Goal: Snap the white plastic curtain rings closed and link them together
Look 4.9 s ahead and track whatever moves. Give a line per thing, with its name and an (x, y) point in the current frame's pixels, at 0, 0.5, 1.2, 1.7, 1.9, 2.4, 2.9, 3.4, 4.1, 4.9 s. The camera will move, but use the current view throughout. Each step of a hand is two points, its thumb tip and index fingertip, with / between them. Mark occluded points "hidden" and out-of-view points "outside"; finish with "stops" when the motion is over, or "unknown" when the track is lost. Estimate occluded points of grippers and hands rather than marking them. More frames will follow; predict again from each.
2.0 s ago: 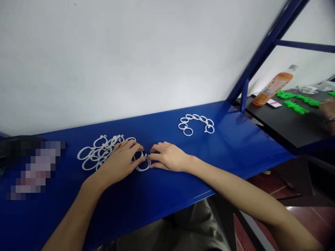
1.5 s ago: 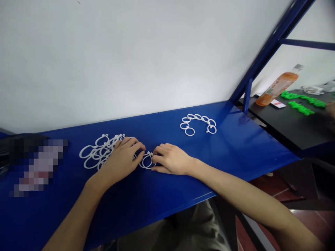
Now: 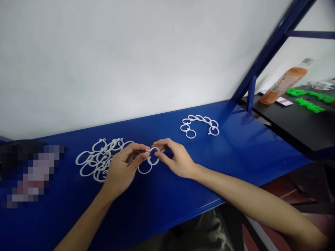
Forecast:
white plastic curtain ring: (153, 156) (156, 167) (160, 163) (209, 134) stops
white plastic curtain ring: (144, 167) (144, 167) (144, 167) (144, 167) (144, 167) (145, 166) (145, 162) (154, 156) (160, 168) (160, 157)
left hand: (148, 151)/(147, 151) (149, 155)/(149, 158) (151, 158)/(154, 160) (150, 157)/(152, 153) (150, 157)/(152, 153) (144, 160)/(148, 152) (149, 156)/(149, 154) (154, 154)/(150, 152) (159, 163)/(158, 163) (153, 154)/(150, 155)
right hand: (155, 154)/(154, 145) (158, 163)/(159, 166) (164, 167)/(164, 165) (206, 139)/(207, 140) (206, 139)/(207, 139) (207, 141)/(208, 141) (182, 163)/(181, 155) (160, 157)/(159, 153) (163, 163)/(162, 169) (166, 160)/(163, 149)

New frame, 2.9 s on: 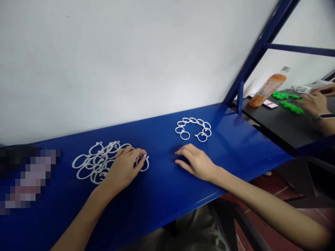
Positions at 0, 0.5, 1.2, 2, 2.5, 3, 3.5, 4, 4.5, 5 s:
white plastic curtain ring: (142, 163) (150, 156) (156, 168) (156, 158) (170, 147) (194, 135) stops
white plastic curtain ring: hidden hidden hidden hidden hidden hidden hidden hidden (141, 155) (150, 157)
left hand: (145, 157)/(146, 156) (150, 155)/(146, 153) (155, 163)/(154, 163) (149, 155)/(146, 156) (149, 157)/(150, 150) (143, 156)/(142, 150) (138, 159)/(138, 148) (138, 156)/(139, 157) (136, 150)/(135, 151) (149, 158)/(150, 149)
right hand: (177, 162)/(175, 156) (155, 157)/(154, 154) (158, 163)/(158, 169) (161, 159)/(158, 150) (172, 155)/(170, 141) (193, 140)/(193, 128) (192, 141)/(193, 130) (171, 162)/(167, 156) (144, 165)/(145, 158) (152, 153)/(151, 145)

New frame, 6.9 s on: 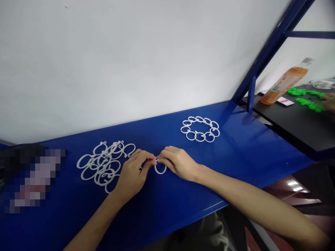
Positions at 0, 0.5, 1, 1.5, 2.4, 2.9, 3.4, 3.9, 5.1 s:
white plastic curtain ring: (161, 166) (161, 170) (161, 162) (190, 131) (190, 133) stops
white plastic curtain ring: (129, 149) (129, 149) (129, 149) (129, 149) (130, 150) (147, 155) (157, 155) (160, 165) (158, 169)
left hand: (153, 158)/(154, 162) (151, 159)/(155, 166) (155, 156)/(155, 158) (140, 150)/(138, 145) (136, 151)/(134, 141) (152, 157)/(151, 143) (156, 159)/(152, 147) (151, 159)/(153, 160) (152, 159)/(153, 163)
right hand: (159, 159)/(159, 162) (162, 163)/(157, 166) (161, 157)/(157, 155) (188, 127)/(188, 129) (193, 126)/(195, 129) (159, 157)/(159, 153) (160, 154)/(157, 148) (158, 161)/(158, 161) (158, 163)/(159, 164)

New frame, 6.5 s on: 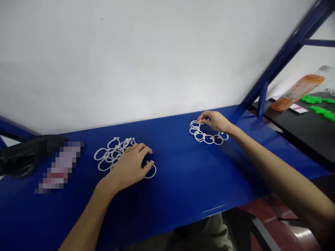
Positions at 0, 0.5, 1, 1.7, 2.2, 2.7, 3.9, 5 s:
white plastic curtain ring: (150, 171) (149, 170) (163, 158) (168, 163) (166, 157) (179, 131) (198, 120) (198, 119)
white plastic curtain ring: hidden hidden hidden hidden hidden hidden (142, 149) (166, 152)
left hand: (153, 161)/(153, 156) (147, 163)/(148, 162) (159, 154)/(157, 151) (169, 158)/(164, 163) (166, 160)/(165, 163) (156, 150)/(156, 144) (141, 148)/(143, 143) (160, 153)/(158, 148)
right hand: (199, 121)/(198, 122) (201, 122)/(199, 123) (164, 160)/(162, 155) (169, 157)/(164, 155) (173, 161)/(164, 152) (186, 134)/(183, 132) (197, 122)/(196, 124) (167, 158)/(165, 147)

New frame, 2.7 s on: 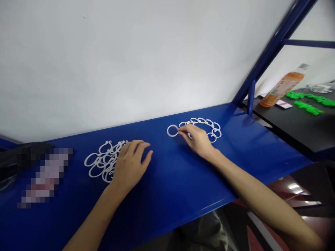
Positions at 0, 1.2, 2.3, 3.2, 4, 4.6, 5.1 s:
white plastic curtain ring: (173, 130) (191, 118) stops
white plastic curtain ring: hidden (136, 151) (159, 152) (164, 173) (161, 151) (198, 115) (201, 119)
left hand: (150, 151)/(150, 145) (135, 150)/(137, 145) (154, 154)/(152, 149) (162, 167)/(157, 169) (159, 158)/(160, 159) (147, 152)/(147, 147) (143, 155)/(147, 151)
right hand: (180, 133)/(177, 132) (190, 121)/(190, 123) (161, 159)/(159, 147) (165, 167)/(158, 166) (168, 155)/(160, 145) (198, 118)/(198, 119) (201, 122)/(201, 121)

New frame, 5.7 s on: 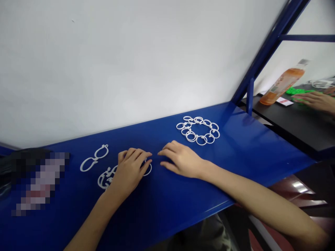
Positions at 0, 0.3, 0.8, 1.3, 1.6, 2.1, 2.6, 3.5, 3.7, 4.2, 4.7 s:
white plastic curtain ring: (146, 168) (145, 168) (144, 169) (151, 166) (152, 163) (154, 157) (159, 168) (171, 143) (203, 121) (212, 125) (211, 125)
left hand: (149, 159)/(152, 156) (147, 157)/(150, 154) (145, 154)/(146, 151) (146, 154)/(148, 152) (145, 153)/(148, 150) (149, 154)/(149, 153) (153, 162)/(154, 158) (151, 159)/(155, 150) (145, 155)/(144, 147) (141, 154)/(142, 148) (144, 154)/(145, 151)
right hand: (161, 164)/(159, 156) (157, 183)/(155, 174) (154, 185)/(147, 172) (156, 171)/(158, 167) (158, 169)/(158, 166) (160, 161)/(156, 151) (165, 163)/(158, 168) (176, 149)/(173, 149) (204, 125)/(204, 127) (209, 125)/(208, 126) (172, 152)/(171, 152)

